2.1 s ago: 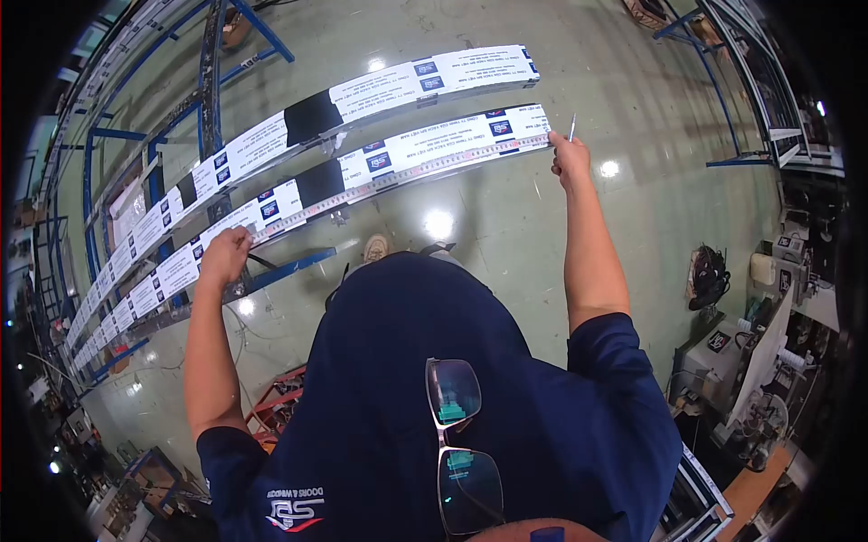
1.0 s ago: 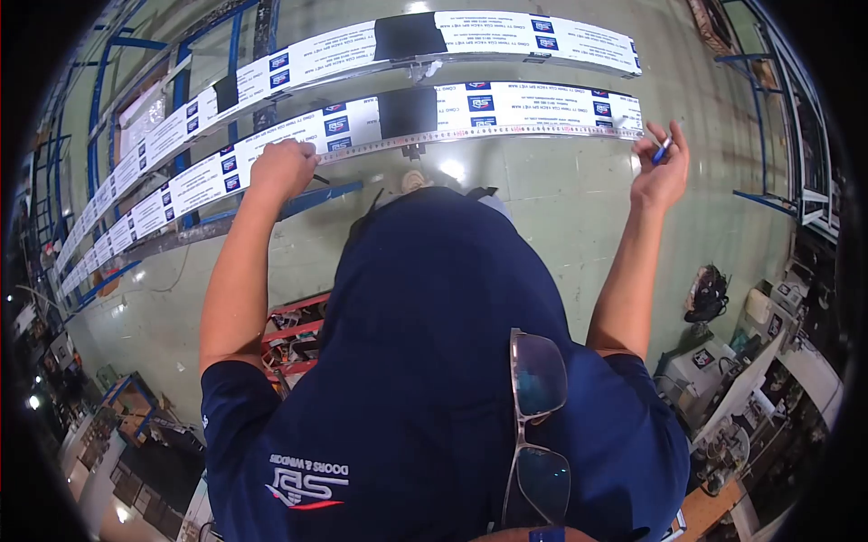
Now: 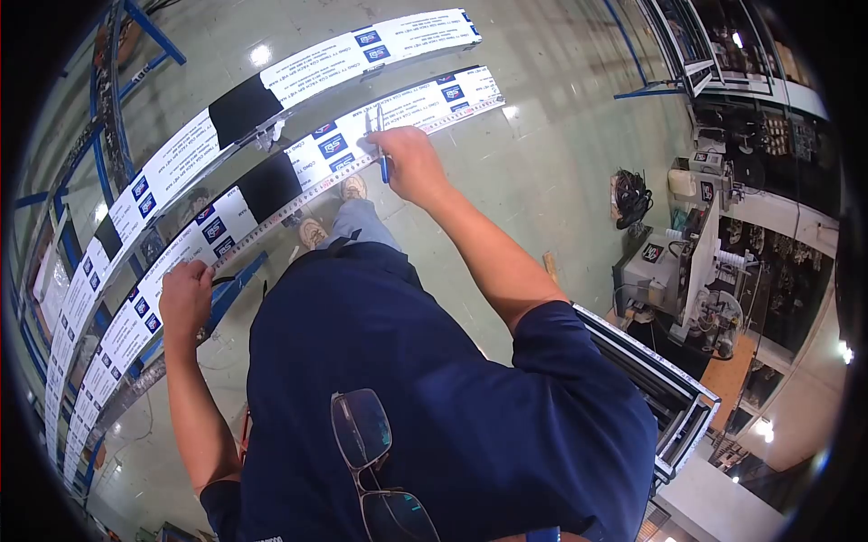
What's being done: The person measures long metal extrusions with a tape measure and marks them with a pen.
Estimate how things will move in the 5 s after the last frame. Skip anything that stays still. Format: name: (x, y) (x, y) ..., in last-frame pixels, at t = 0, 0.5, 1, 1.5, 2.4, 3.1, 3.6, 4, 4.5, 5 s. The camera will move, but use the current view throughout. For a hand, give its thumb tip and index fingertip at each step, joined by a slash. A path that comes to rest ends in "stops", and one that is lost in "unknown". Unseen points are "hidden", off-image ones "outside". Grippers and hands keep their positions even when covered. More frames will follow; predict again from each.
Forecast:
blue and silver marker pen: (381, 146) (364, 152) (316, 149) (304, 156) stops
right hand: (386, 156)/(371, 142) (339, 159)/(334, 137) (298, 173)/(295, 169) (297, 183)/(299, 183) stops

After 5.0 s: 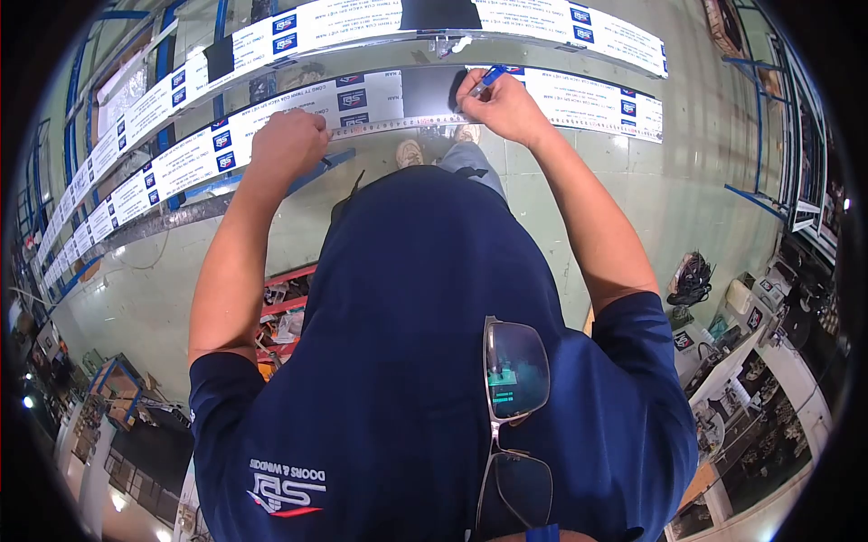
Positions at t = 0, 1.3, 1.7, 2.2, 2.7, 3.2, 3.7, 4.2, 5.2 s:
blue and silver marker pen: (484, 83) (485, 82) (486, 81) (486, 81) (485, 82) (505, 75) (547, 117) (497, 83) (483, 81)
right hand: (467, 104)/(468, 105) (468, 103)/(468, 105) (465, 99)/(467, 101) (466, 101)/(467, 103) (468, 102)/(467, 104) (482, 84)/(479, 85) (522, 96)/(517, 79) (473, 93)/(472, 94) (464, 97)/(465, 99)

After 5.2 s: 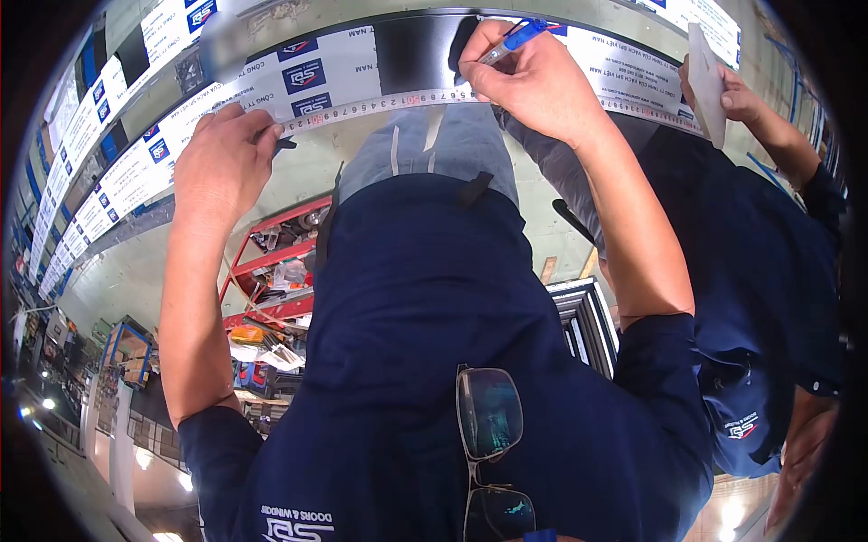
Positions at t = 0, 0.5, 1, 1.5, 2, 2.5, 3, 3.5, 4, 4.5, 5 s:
yellow tape measure: (267, 134) (266, 134) (267, 134) (267, 134) (267, 134) (267, 135) (266, 135) (267, 149) (261, 152) stops
blue and silver marker pen: (503, 47) (502, 48) (503, 47) (503, 49) (505, 47) (505, 47) (537, 43) (644, 100) (636, 104) (638, 102) (649, 101)
left hand: (269, 126)/(263, 128) (269, 127)/(262, 129) (269, 127)/(262, 129) (269, 127)/(261, 128) (270, 125)/(261, 127) (269, 125)/(261, 128) (269, 125)/(260, 128) (276, 146)/(270, 143) (273, 148)/(265, 147) (273, 154)/(265, 149) (270, 160)/(264, 152)
right hand: (472, 71)/(473, 72) (475, 73)/(476, 75) (479, 73)/(474, 74) (476, 73)/(472, 72) (478, 72)/(476, 73) (480, 74)/(480, 72) (492, 64)/(488, 66) (611, 77)/(614, 70) (610, 83)/(611, 78) (618, 87)/(620, 81) (631, 84)/(630, 80)

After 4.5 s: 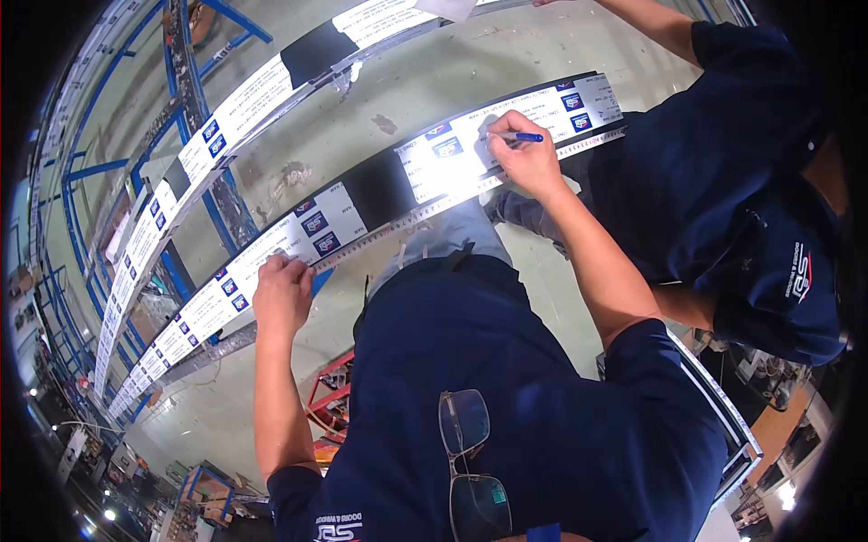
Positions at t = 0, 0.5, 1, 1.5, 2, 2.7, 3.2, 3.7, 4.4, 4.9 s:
yellow tape measure: (301, 275) (300, 276) (234, 194) (195, 123) (222, 123) (225, 117) (230, 116) stops
blue and silver marker pen: (515, 135) (523, 129) (604, 90) outside (489, 36) (529, 128) (531, 84) outside (331, 12) (327, 22)
small white notepad: (448, 8) (448, 8) (448, 8) outside (466, 46) (508, 124) stops
left hand: (309, 272)/(304, 271) (308, 276)/(303, 273) (241, 187)/(237, 194) (205, 111)/(203, 128) (231, 115)/(228, 130) (237, 108)/(232, 119) stops
right hand: (495, 136)/(496, 131) (501, 127)/(503, 125) (578, 58)/(584, 39) (438, 18)/outside (473, 69)/(483, 21) (504, 160)/(525, 113) (503, 75)/(515, 48) outside (325, 21)/(327, 21) (324, 25)/(329, 25)

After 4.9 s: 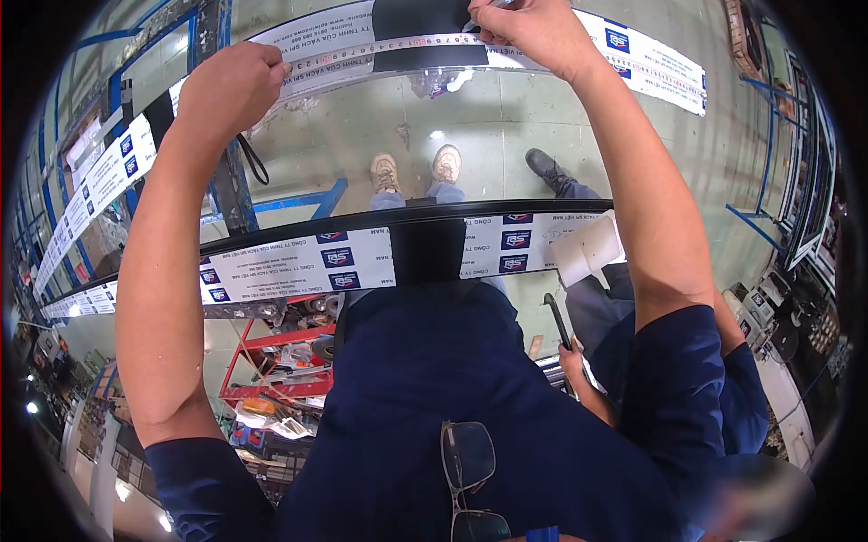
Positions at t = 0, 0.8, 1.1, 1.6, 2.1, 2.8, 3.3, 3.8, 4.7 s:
yellow tape measure: (270, 72) (271, 72) (272, 71) (272, 71) (273, 71) (268, 80) (284, 224) (266, 250) (248, 284)
blue and silver marker pen: (488, 11) (473, 21) (471, 23) (470, 24) (470, 24) (620, 7) (622, 52) (629, 50) (673, 65)
left hand: (277, 61)/(273, 66) (282, 61)/(270, 67) (279, 60)/(272, 65) (277, 60)/(271, 66) (279, 60)/(272, 65) (279, 70)/(272, 75) (298, 217)/(294, 216) (280, 248)/(277, 243) (267, 273)/(262, 271)
right hand: (482, 13)/(486, 15) (481, 14)/(484, 18) (483, 13)/(486, 19) (481, 14)/(486, 19) (482, 14)/(485, 18) outside (592, 38)/(592, 34) (605, 40)/(604, 37) (660, 50)/(663, 54)

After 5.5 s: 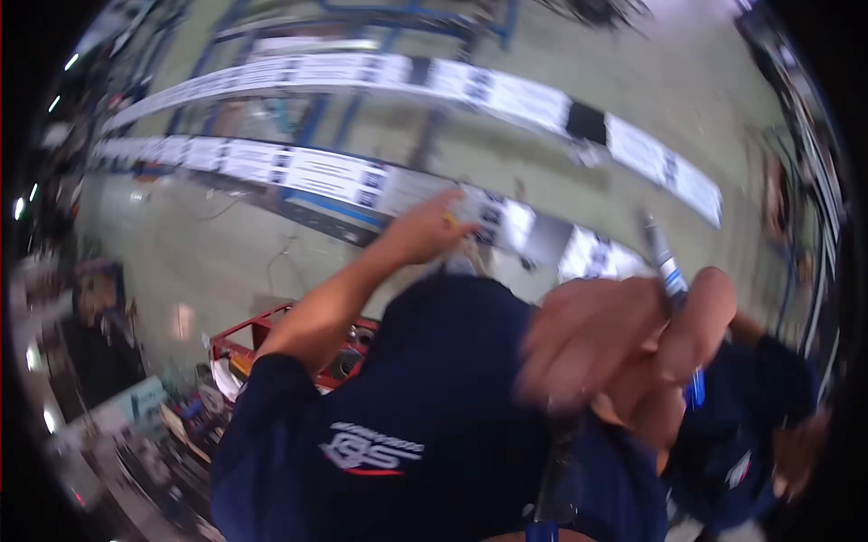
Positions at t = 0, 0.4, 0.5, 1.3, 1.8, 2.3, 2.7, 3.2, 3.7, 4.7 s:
yellow tape measure: (450, 218) (418, 259) (389, 225) (309, 174) stops
blue and silver marker pen: (674, 301) (615, 411) (601, 398) (463, 315) (488, 340) (490, 326) (505, 318) (457, 258) (377, 292) hidden
blue pen cap: (542, 531) (565, 522) (523, 427) (445, 290) (459, 275) (458, 288) (475, 298) (411, 301) (368, 303) hidden
left hand: (474, 230)/(460, 196) (444, 266)/(434, 240) (408, 230)/(398, 208) (441, 282)/(455, 277) (453, 267)/(461, 259) (452, 281)/(456, 275) (466, 290)/(474, 276) (393, 269)/(393, 275) (307, 362)/(309, 361) (229, 381)/(223, 383)
right hand: (649, 432)/(676, 334) (557, 507)/(602, 485) (535, 429)/(584, 411) (442, 294)/(459, 289) (495, 322)/(481, 307) (483, 303)/(477, 308) (519, 301)/(502, 302) (437, 261)/(446, 254) (375, 295)/(378, 291) (653, 297)/(669, 275)

